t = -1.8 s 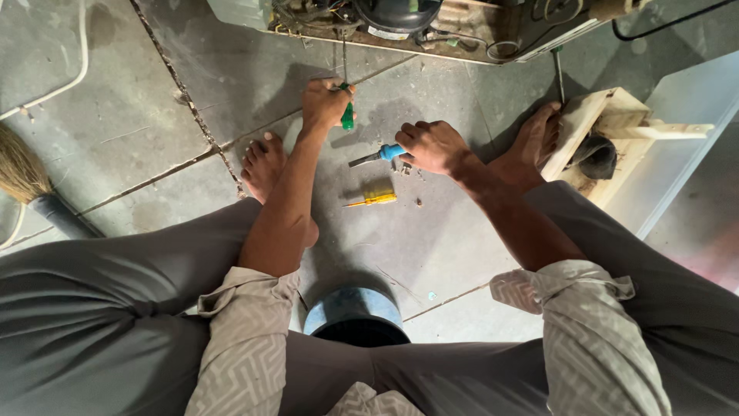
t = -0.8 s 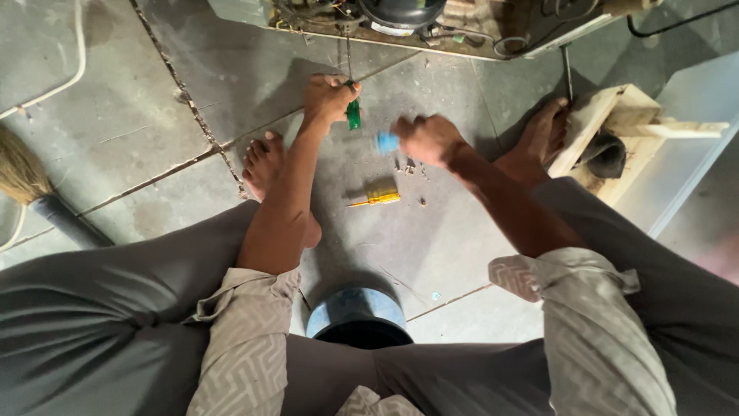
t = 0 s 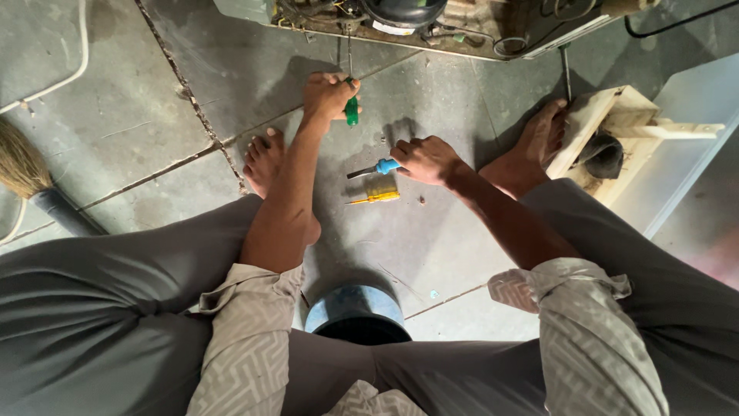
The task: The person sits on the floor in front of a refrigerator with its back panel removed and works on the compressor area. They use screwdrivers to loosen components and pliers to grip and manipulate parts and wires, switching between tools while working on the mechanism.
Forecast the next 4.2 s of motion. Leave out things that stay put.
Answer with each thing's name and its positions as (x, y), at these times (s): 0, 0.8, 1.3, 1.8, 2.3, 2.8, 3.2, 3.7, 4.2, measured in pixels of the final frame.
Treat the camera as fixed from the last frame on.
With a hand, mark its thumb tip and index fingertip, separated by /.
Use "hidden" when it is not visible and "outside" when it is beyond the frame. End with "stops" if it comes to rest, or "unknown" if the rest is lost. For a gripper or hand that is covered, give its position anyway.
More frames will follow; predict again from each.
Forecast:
blue-handled pliers: (389, 165) (393, 146) (384, 169) (397, 108) (387, 146) (379, 159) stops
left hand: (358, 77)/(345, 80) (366, 73)/(361, 80) (368, 59)/(356, 58) (360, 51)/(351, 53) (360, 78)/(352, 80) (358, 73)/(349, 75) (361, 54)/(355, 59) (355, 75)/(338, 74) (361, 82)/(351, 79)
right hand: (401, 169)/(402, 156) (403, 156)/(406, 137) (398, 159)/(396, 152) (404, 123)/(412, 105) (399, 149)/(403, 136) (394, 162)/(394, 147) (392, 148)/(392, 142) (391, 160)/(390, 144) (388, 164)/(391, 148)

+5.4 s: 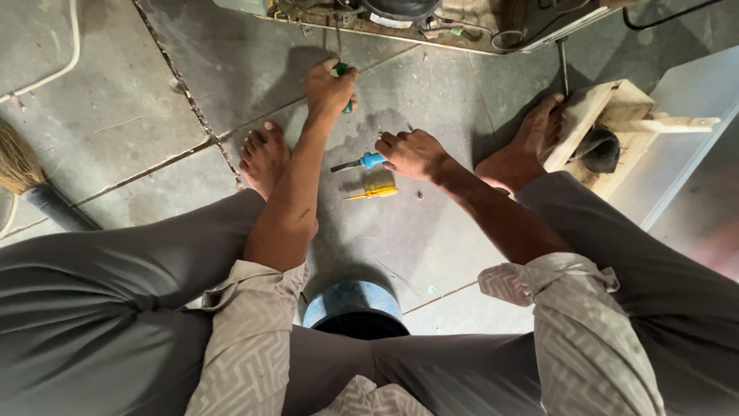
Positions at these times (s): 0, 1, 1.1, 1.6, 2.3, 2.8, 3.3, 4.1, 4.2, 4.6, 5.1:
green-handled screwdriver: (342, 66) (342, 66) (343, 66) (341, 71) (338, 70) (342, 69) (347, 70) (326, 48) (320, 50) (341, 66) (342, 61)
blue-handled pliers: (374, 159) (374, 162) (373, 160) (379, 142) (385, 140) (385, 144) (387, 120) (397, 121) (396, 125) (413, 130) (414, 124)
left hand: (355, 64)/(352, 70) (340, 61)/(346, 55) (346, 66)/(351, 57) (350, 69)/(358, 59) (343, 61)/(351, 68) (348, 61)/(348, 75) (351, 72)/(358, 62) (328, 13)/(332, 27) (328, 13)/(328, 24) (343, 59)/(349, 60) (346, 51)/(349, 65)
right hand: (389, 167)/(389, 149) (388, 169)/(388, 151) (386, 168)/(388, 150) (388, 130)/(395, 124) (398, 146)/(400, 131) (397, 150)/(400, 135) (398, 130)/(406, 115) (411, 123)/(411, 109) (413, 126)/(415, 115) (421, 139)/(425, 117) (420, 140)/(429, 121)

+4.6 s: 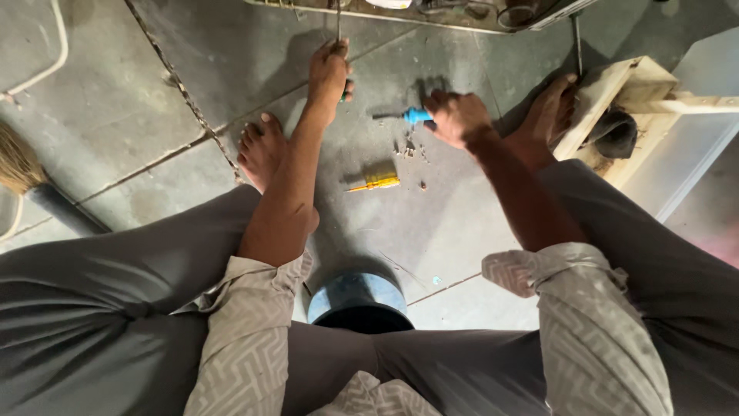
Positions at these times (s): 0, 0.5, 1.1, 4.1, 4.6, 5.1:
green-handled screwdriver: (339, 51) (341, 45) (322, 37) (335, 77) stops
blue-handled pliers: (417, 116) (418, 109) (405, 110) (416, 134) (414, 134) (415, 128)
left hand: (341, 43)/(348, 43) (345, 34)/(349, 49) (324, 5)/(332, 13) unknown
right hand: (426, 125)/(430, 102) (425, 126)/(434, 105) (417, 112)/(422, 101) (411, 148)/(424, 126) stops

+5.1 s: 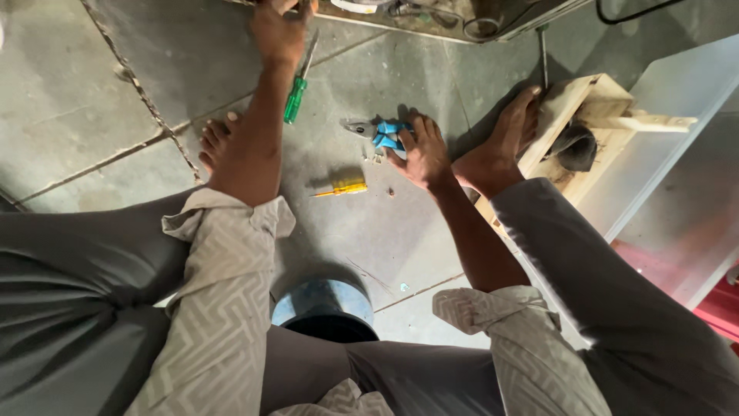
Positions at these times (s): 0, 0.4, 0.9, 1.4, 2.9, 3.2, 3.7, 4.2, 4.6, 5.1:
green-handled screwdriver: (301, 77) (301, 77) (301, 77) (301, 77) (311, 44) (311, 44) (311, 46) (317, 58) (309, 52) (307, 55)
blue-handled pliers: (388, 133) (376, 105) (351, 77) (346, 97) (362, 121) stops
right hand: (390, 152)/(401, 131) (368, 126)/(381, 107) (378, 87)/(368, 56) (378, 100)/(365, 71) (345, 136)/(350, 133) stops

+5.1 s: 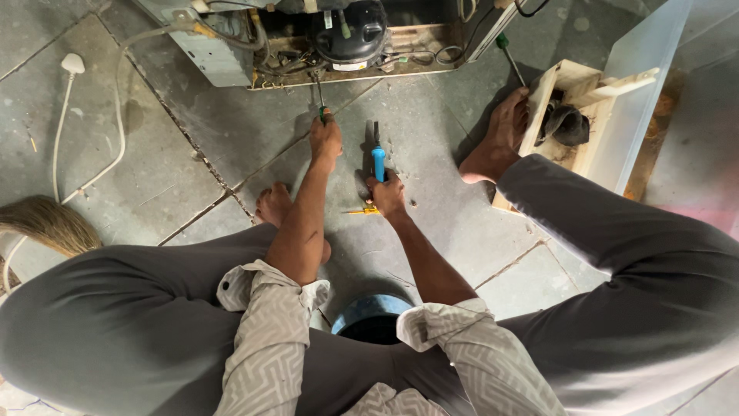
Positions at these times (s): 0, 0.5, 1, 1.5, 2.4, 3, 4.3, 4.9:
green-handled screwdriver: (322, 110) (331, 112) (336, 105) stops
blue-handled pliers: (379, 159) (380, 159) (389, 167) (390, 156) (385, 164) (387, 158) (381, 129) (389, 141)
left hand: (327, 104)/(334, 116) (334, 103)/(343, 118) (342, 99)/(345, 109) (348, 105)/(351, 116) (341, 106)/(346, 113) (339, 103)/(346, 114) (343, 100)/(340, 112) (343, 96)/(346, 110)
right hand: (369, 178)/(374, 171) (370, 178)/(375, 170) (380, 183)/(396, 170) (401, 151)/(406, 135) (396, 157)/(400, 143) (397, 153)/(406, 136) (392, 138)/(401, 123) (401, 148)/(404, 129)

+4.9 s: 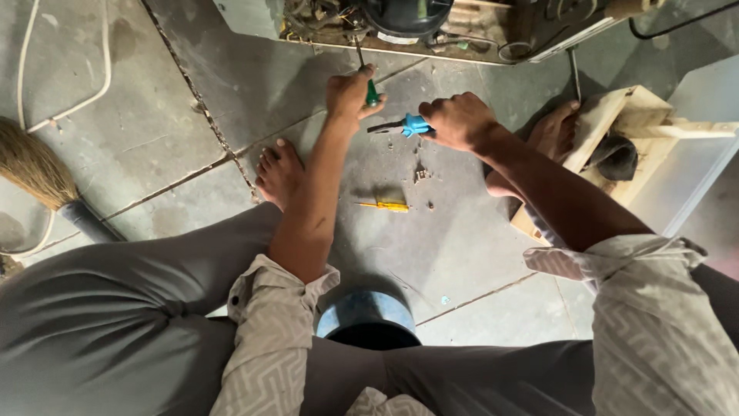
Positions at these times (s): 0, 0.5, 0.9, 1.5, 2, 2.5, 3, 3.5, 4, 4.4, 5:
green-handled screwdriver: (366, 72) (322, 29) (311, 10) (300, 17) (304, 20) (303, 16) (303, 21) (321, 40) (347, 60) (345, 44) (339, 30)
blue-handled pliers: (413, 125) (419, 140) (416, 138) (385, 102) (369, 98) (380, 94) (374, 99) (385, 94) (404, 128) (408, 139) (405, 149)
left hand: (373, 63)/(372, 79) (320, 2)/(321, 8) outside outside/(302, 14) outside outside outside (327, 12)/(327, 21) (354, 38)/(354, 56) (348, 12)/(344, 13) (348, 6)/(352, 14)
right hand: (425, 136)/(432, 116) (433, 151)/(437, 132) (430, 150)/(434, 131) (375, 122)/(381, 113) (372, 112)/(367, 109) (380, 110)/(376, 107) (373, 114)/(371, 112) (389, 106)/(383, 105) (402, 143)/(401, 135) (402, 146)/(401, 145) (403, 159)/(401, 153)

